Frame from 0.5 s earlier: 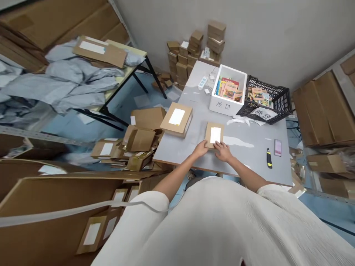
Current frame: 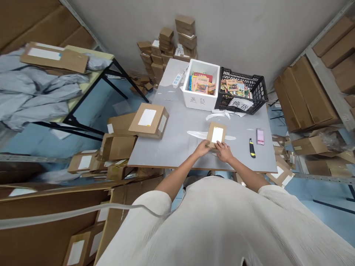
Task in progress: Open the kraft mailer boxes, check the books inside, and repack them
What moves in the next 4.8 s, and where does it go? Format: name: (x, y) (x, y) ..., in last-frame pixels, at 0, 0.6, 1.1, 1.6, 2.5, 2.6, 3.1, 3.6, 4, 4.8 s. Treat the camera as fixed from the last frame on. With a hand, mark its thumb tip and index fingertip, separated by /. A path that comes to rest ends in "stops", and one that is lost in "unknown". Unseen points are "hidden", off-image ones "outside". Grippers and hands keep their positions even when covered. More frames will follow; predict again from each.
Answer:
small kraft mailer box with white label: (216, 135) (219, 135) (218, 136) (216, 136) (224, 137) (225, 135) (223, 135) (223, 137) (222, 136) (225, 134)
left hand: (210, 148)/(211, 143) (209, 146)/(211, 145) (212, 148)/(213, 147) (212, 146)/(211, 141) (216, 132)/(211, 126) (215, 129)/(211, 124) (213, 136)/(209, 131) unknown
right hand: (218, 154)/(214, 144) (217, 153)/(215, 143) (223, 138)/(223, 131) (226, 132)/(226, 128) (236, 133)/(238, 129) (238, 131)/(239, 128) (235, 137)/(236, 136) (233, 137)/(236, 131) (235, 136)/(236, 134) (235, 135)/(240, 128)

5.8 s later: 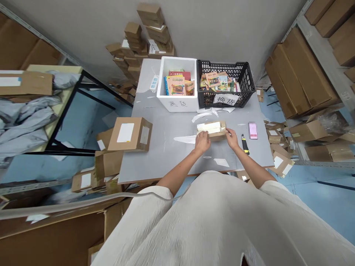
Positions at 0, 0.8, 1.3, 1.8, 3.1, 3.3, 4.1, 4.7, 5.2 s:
small kraft mailer box with white label: (212, 131) (194, 130) (215, 127) (212, 131) stops
black and yellow utility knife: (245, 144) (245, 144) (245, 144) (245, 144) (244, 143) (243, 143) (214, 131) (210, 132) (211, 132)
left hand: (209, 140)/(210, 131) (186, 133)/(187, 130) (210, 135)/(211, 132) (203, 138)/(204, 133) (207, 149)/(208, 138) stops
right hand: (225, 131)/(224, 129) (202, 133)/(203, 128) (224, 130)/(222, 127) (220, 138)/(220, 133) (243, 149)/(245, 144) (242, 148)/(242, 145) (219, 133)/(217, 132) (214, 133)/(212, 132) (216, 133)/(214, 133)

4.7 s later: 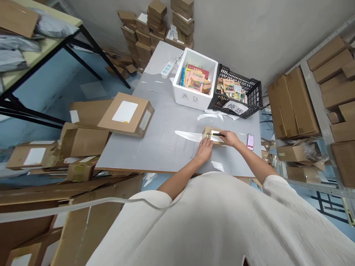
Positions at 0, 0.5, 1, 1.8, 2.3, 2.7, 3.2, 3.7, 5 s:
black and yellow utility knife: (219, 135) (218, 135) (220, 136) (228, 137) (236, 139) (243, 141) (245, 144) (243, 144) (241, 146)
left hand: (209, 151)/(214, 141) (209, 150)/(213, 141) (207, 151)/(212, 142) (206, 153)/(212, 141) (205, 152)/(211, 141) (207, 150)/(211, 141) (221, 145)/(222, 139) (218, 146)/(220, 140) (217, 140)/(220, 134)
right hand: (219, 137)/(217, 135) (221, 137)/(218, 137) (222, 138)/(221, 137) (230, 139)/(228, 139) (238, 141)/(236, 141) (245, 143)/(243, 143) (245, 148)/(241, 146) (240, 145)/(237, 144) (237, 146)/(236, 149)

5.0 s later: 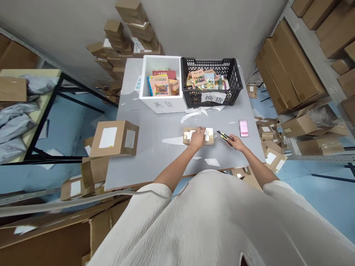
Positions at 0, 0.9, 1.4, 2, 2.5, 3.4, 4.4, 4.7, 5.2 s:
black and yellow utility knife: (225, 137) (221, 139) (226, 137) (205, 129) (211, 134) (217, 135) (218, 137) (222, 140) (221, 141)
left hand: (204, 137)/(206, 129) (202, 137)/(207, 128) (204, 137)/(206, 129) (199, 142)/(198, 138) (202, 137)/(199, 131) (203, 145)/(208, 137) stops
right hand: (225, 138)/(227, 140) (222, 141)/(221, 136) (227, 140)/(225, 135) (206, 132)/(206, 129) (210, 137)/(211, 136) (219, 136)/(219, 140) (221, 139)/(221, 141) (221, 142)/(224, 144) (220, 142)/(222, 144)

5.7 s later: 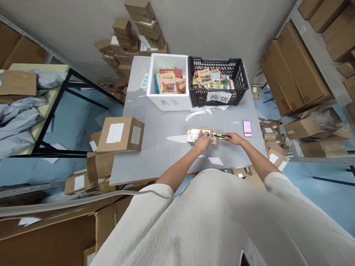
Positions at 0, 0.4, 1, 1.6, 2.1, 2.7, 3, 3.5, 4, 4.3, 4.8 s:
small kraft mailer box with white label: (201, 136) (201, 135) (202, 136) (201, 137) (202, 137) (205, 138) (208, 141) (208, 135) (209, 137) (209, 133) (208, 131)
black and yellow utility knife: (222, 137) (225, 140) (225, 139) (223, 139) (227, 138) (220, 133) (224, 133) (222, 137) (227, 128) (224, 128) (211, 130)
left hand: (207, 143)/(213, 136) (208, 143)/(213, 136) (206, 136)/(210, 129) (207, 137)/(210, 128) (207, 140)/(205, 130) (198, 142)/(194, 134) (199, 139)/(195, 131) (199, 145)/(194, 135) (197, 139)/(195, 132) (199, 144)/(201, 135) (201, 146)/(204, 134)
right hand: (225, 138)/(224, 139) (223, 142)/(227, 144) (225, 141)/(222, 138) (224, 142)/(222, 137) (228, 141)/(228, 137) (219, 137)/(220, 134) (223, 136)/(224, 134) (222, 140)/(223, 139) (225, 131)/(226, 131) (224, 130)/(224, 130) (211, 132)/(211, 131)

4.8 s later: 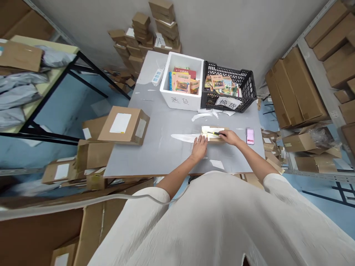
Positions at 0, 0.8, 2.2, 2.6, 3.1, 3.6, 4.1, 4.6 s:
black and yellow utility knife: (217, 134) (214, 133) (241, 135) (235, 141) (235, 140) (231, 137) (233, 143) (231, 142)
left hand: (205, 148)/(209, 137) (205, 147)/(209, 137) (208, 142)/(209, 136) (219, 142)/(220, 135) (216, 143)/(219, 137) stops
right hand: (217, 135)/(217, 134) (212, 134)/(212, 135) (242, 137)/(241, 137) (237, 143)/(236, 145) (236, 141)/(235, 142) (234, 138)/(232, 137) (234, 144)/(234, 147) (232, 144)/(231, 146)

